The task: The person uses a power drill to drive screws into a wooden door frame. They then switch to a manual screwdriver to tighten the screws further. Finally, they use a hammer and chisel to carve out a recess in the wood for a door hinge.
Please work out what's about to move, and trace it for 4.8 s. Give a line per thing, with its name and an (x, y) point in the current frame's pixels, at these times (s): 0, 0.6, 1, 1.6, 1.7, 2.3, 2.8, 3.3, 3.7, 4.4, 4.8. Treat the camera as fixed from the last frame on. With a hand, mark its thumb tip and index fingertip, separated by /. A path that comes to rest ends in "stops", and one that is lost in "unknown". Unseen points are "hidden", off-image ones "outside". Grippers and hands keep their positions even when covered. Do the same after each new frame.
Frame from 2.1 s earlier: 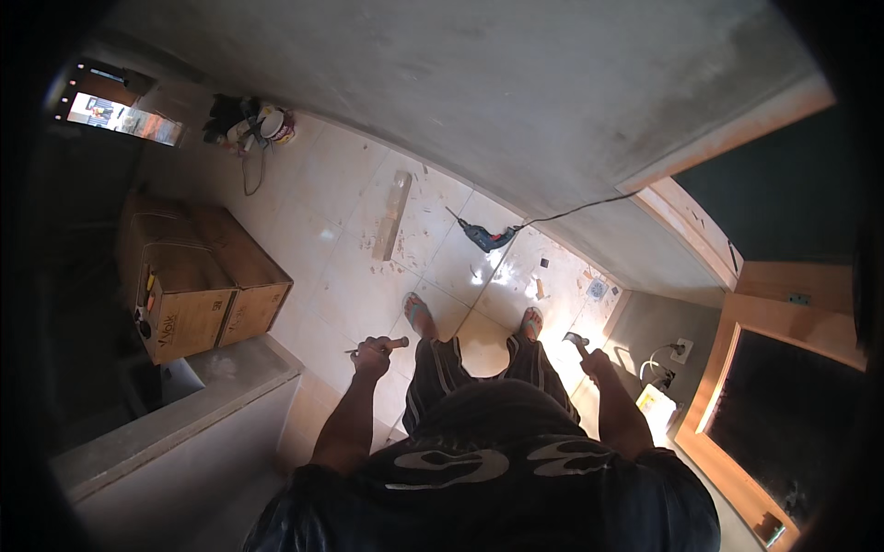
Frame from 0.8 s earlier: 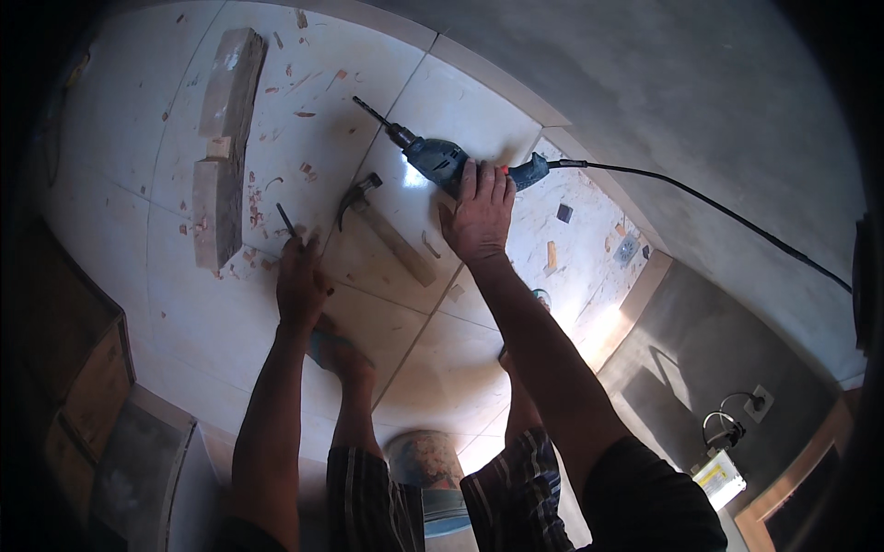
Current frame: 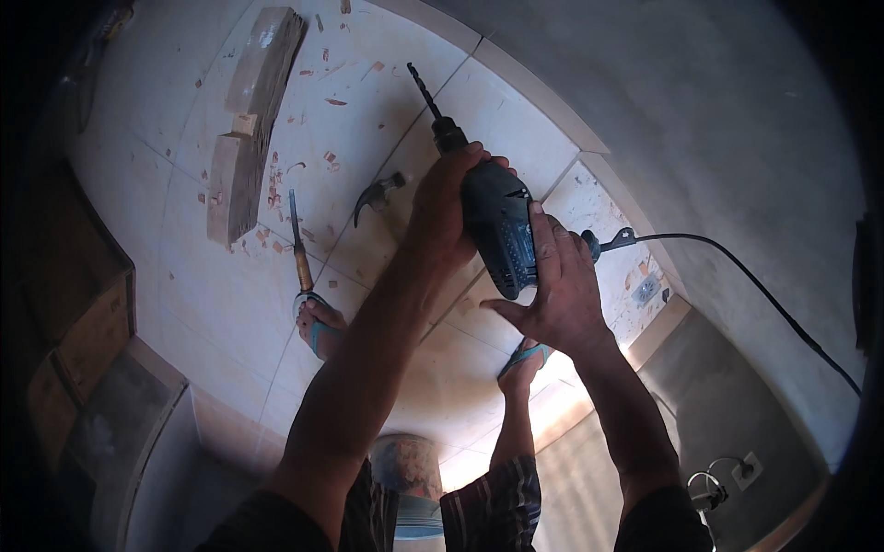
blue corded power drill: (497, 221) (484, 223) (482, 223) (489, 224) (486, 219) (469, 202) (471, 205) (466, 214) (471, 229) (713, 370) hidden
black twist drill bit: (423, 90) (432, 118) (431, 118) (443, 104) (439, 102) (406, 117) (411, 129) (411, 143) (421, 157) (469, 121) (469, 121)
left hand: (473, 147)/(487, 152) (481, 152)/(480, 165) (491, 169)/(488, 172) (522, 155)/(512, 163) (518, 148)/(506, 163) (478, 123)/(477, 137) (488, 138)/(478, 145) (485, 145)/(476, 153) (431, 134)/(464, 146) (330, 335)/(326, 334) (431, 445)/(415, 421)
right hand: (507, 290)/(538, 203) (522, 293)/(532, 228) (510, 291)/(528, 211) (509, 302)/(531, 211) (508, 278)/(546, 200) (507, 249)/(517, 189) (507, 248)/(515, 189) (508, 259)/(512, 202) (518, 266)/(518, 211) (566, 384)/(612, 315) unknown

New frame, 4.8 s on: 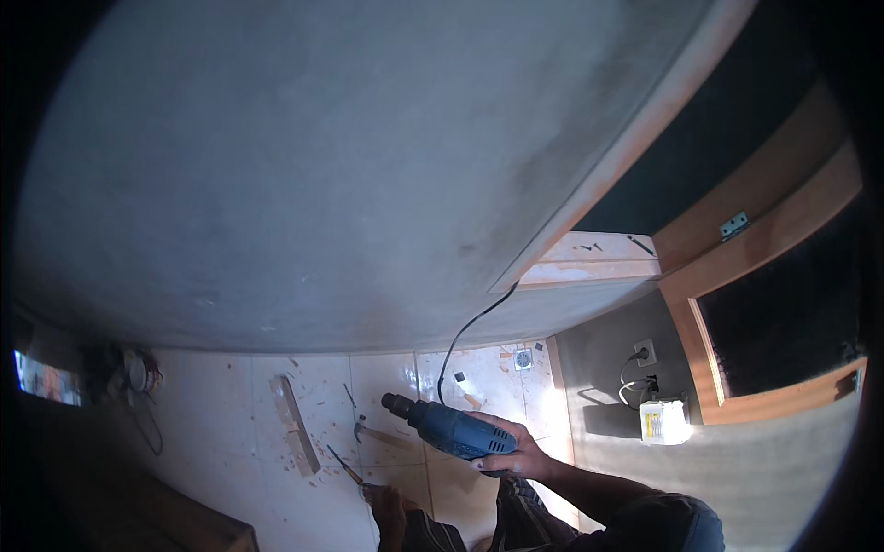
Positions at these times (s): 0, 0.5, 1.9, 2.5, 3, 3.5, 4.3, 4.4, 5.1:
blue corded power drill: (456, 431) (621, 439) (660, 402) (662, 407) (662, 405) (688, 425) (696, 422) (696, 420) (706, 415)
silver screwdriver bit: hidden hidden hidden hidden (526, 293) (706, 361) (717, 397) (713, 391) (673, 359)
left hand: (396, 488)/(389, 485) (497, 356)/(492, 342) (499, 280)/(484, 266) (466, 290)/(455, 286) (540, 289)/(528, 289) (708, 342)/(688, 333) (719, 407)/(714, 380) (715, 408)/(712, 375) (777, 333)/(758, 326)
right hand: (478, 465)/(466, 416) (633, 485)/(630, 429) (670, 440)/(663, 396) (666, 446)/(665, 399) (670, 447)/(665, 392) (708, 455)/(670, 414) (716, 449)/(673, 409) (717, 447)/(672, 407) (684, 433)/(639, 385)

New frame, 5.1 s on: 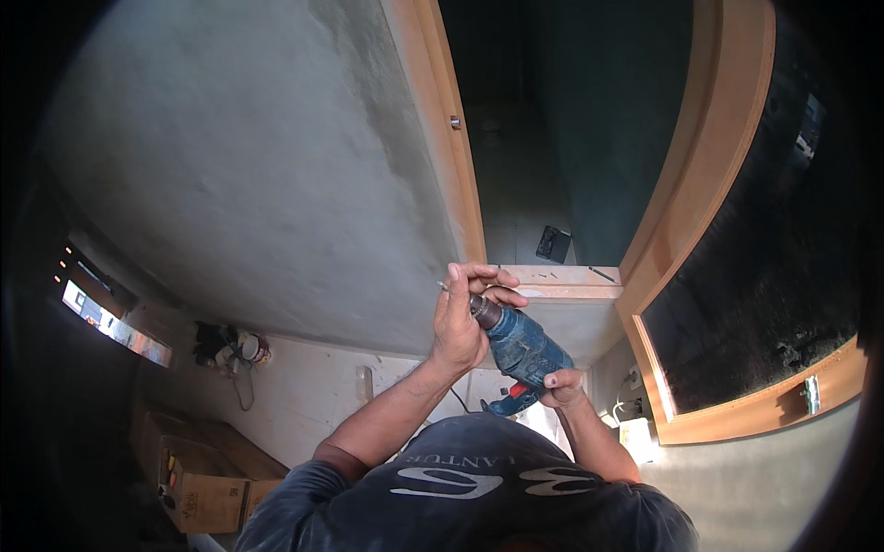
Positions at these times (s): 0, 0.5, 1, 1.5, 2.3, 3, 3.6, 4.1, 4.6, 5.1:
blue corded power drill: (526, 349) (508, 345) (501, 346) (506, 357) (490, 362) (483, 363) (496, 365) (547, 357) (574, 361) (568, 367)
silver screwdriver bit: (445, 287) (424, 286) (415, 287) (427, 286) (413, 295) (411, 294) (431, 305) (502, 280) (528, 283) (546, 293)
left hand: (448, 267)/(490, 275) (431, 264)/(457, 286) (424, 266)/(450, 288) (437, 265)/(457, 296) (427, 275)/(436, 304) (428, 276)/(434, 302) (420, 288)/(434, 299) (520, 283)/(537, 295) (571, 309)/(569, 320) (532, 300)/(539, 311)
right hand: (548, 379)/(520, 338) (528, 377)/(514, 349) (520, 373)/(511, 357) (512, 389)/(503, 353) (495, 394)/(497, 352) (485, 397)/(494, 347) (499, 401)/(504, 354) (543, 395)/(552, 354) (579, 393)/(568, 354) (564, 391)/(574, 365)

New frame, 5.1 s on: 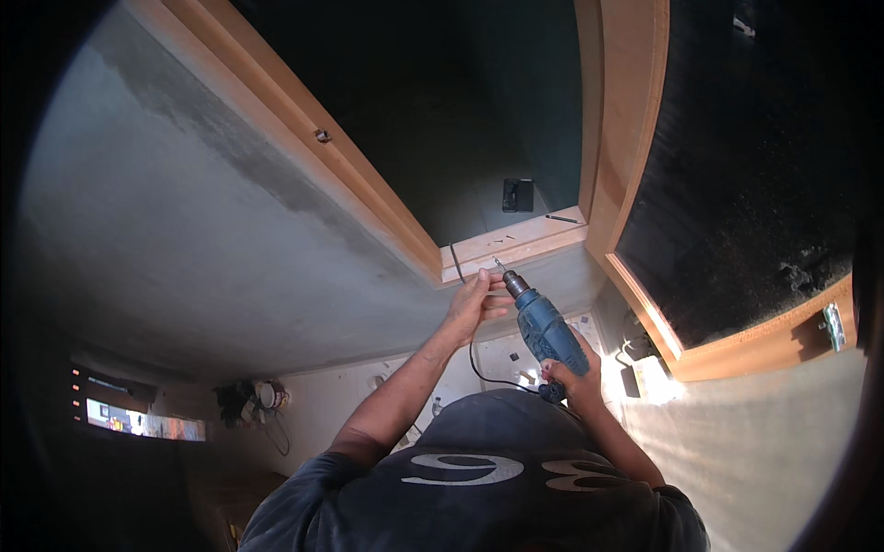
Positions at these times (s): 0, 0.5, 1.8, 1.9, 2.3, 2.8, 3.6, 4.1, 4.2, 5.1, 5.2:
blue corded power drill: (548, 335) (563, 350) (463, 291) (462, 291) (455, 293) (396, 248) (374, 232) (376, 231) (376, 229) (351, 232) (349, 228)
silver screwdriver bit: (500, 265) (539, 281) (391, 211) (390, 211) (377, 207) (323, 169) (309, 161) (310, 158) (310, 158) (315, 149) (314, 147)
small dark screw: (496, 241) (500, 242) (386, 200) (384, 200) (373, 195) (326, 154) (323, 146) (322, 145) (322, 146) (285, 141) (285, 139)
left hand: (491, 275)/(505, 282) (500, 245)/(506, 243) (385, 194)/(396, 198) (384, 193)/(394, 197) (371, 188)/(384, 192) (340, 163)/(348, 149) (341, 155)/(343, 146) (341, 156)/(343, 144) (342, 156)/(344, 145) (302, 221)/(366, 171) (298, 222)/(361, 171)
right hand: (550, 364)/(555, 330) (552, 380)/(567, 354) (461, 344)/(489, 275) (460, 344)/(489, 275) (453, 346)/(481, 276) (397, 305)/(433, 228) (379, 281)/(410, 208) (378, 279)/(412, 204) (376, 277)/(410, 205) (382, 295)/(382, 203) (380, 294)/(382, 200)

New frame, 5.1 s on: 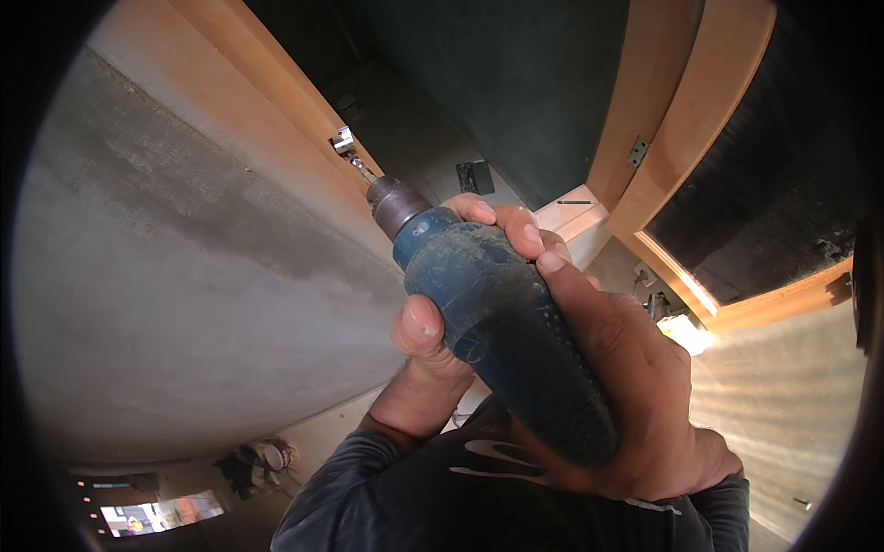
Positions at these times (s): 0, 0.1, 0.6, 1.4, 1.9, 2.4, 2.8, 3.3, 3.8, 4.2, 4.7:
blue corded power drill: (497, 317) (494, 313) (490, 304) (477, 304) (482, 293) (482, 277) (475, 256) (483, 255) (662, 258) (707, 317) (706, 310)
silver screwdriver bit: (363, 170) (360, 167) (358, 161) (354, 164) (363, 177) (368, 156) (444, 140) (520, 132) (573, 130) (661, 221) (661, 230)
left hand: (384, 320)/(477, 201) (374, 323)/(472, 204) (383, 312)/(465, 197) (363, 270)/(453, 189) (351, 247)/(472, 183) (339, 219)/(325, 214) (336, 217)/(324, 211) (337, 215)/(324, 210) (451, 221)/(450, 214) (517, 237)/(520, 233) (520, 236)/(517, 231)
right hand: (551, 387)/(558, 262) (549, 387)/(553, 257) (549, 382)/(547, 249) (533, 372)/(537, 237) (520, 369)/(544, 238) (499, 353)/(535, 223) (494, 335)/(523, 212) (498, 328)/(527, 201) (657, 320)/(683, 235) (702, 360)/(720, 306) (703, 358)/(717, 308)

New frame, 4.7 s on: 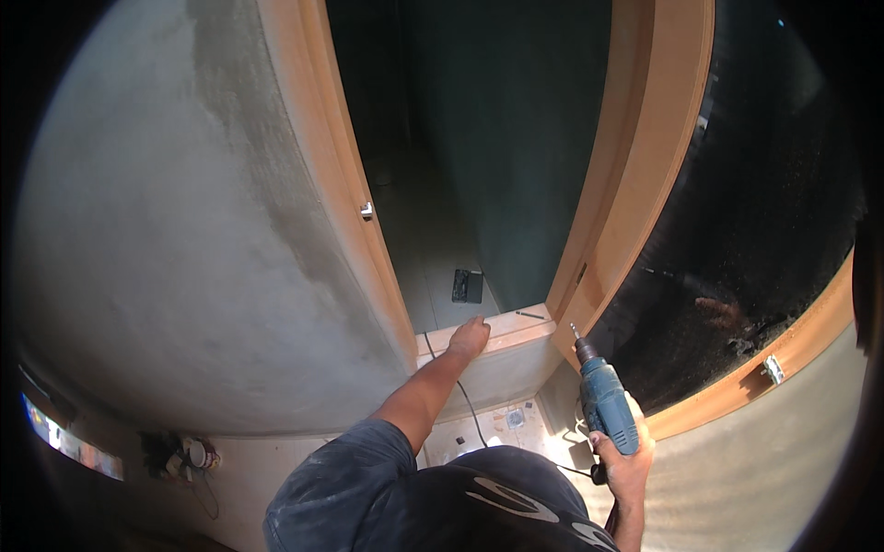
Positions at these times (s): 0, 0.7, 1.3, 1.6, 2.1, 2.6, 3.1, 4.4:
blue corded power drill: (606, 402) (522, 350) (410, 259) (392, 265) (404, 266) (449, 345) (468, 392) (472, 401)
silver screwdriver bit: (575, 331) (467, 266) (389, 172) (367, 177) (385, 178) (384, 243) (408, 303) (414, 319)
small dark screw: hidden (408, 282) (330, 237) (330, 236) (331, 242) (351, 254) (380, 283) (396, 305)
left hand: (481, 333)/(481, 330) (408, 285)/(406, 280) (329, 245)/(328, 240) (332, 244)/(331, 238) (330, 250)/(328, 243) (353, 259)/(357, 257) (371, 278)/(384, 281) (389, 300)/(404, 304)
right hand: (596, 440)/(620, 403) (512, 390)/(544, 333) (394, 304)/(445, 247) (378, 313)/(428, 254) (383, 310)/(435, 254) (442, 392)/(480, 327) (469, 437)/(493, 373) (475, 443)/(496, 384)

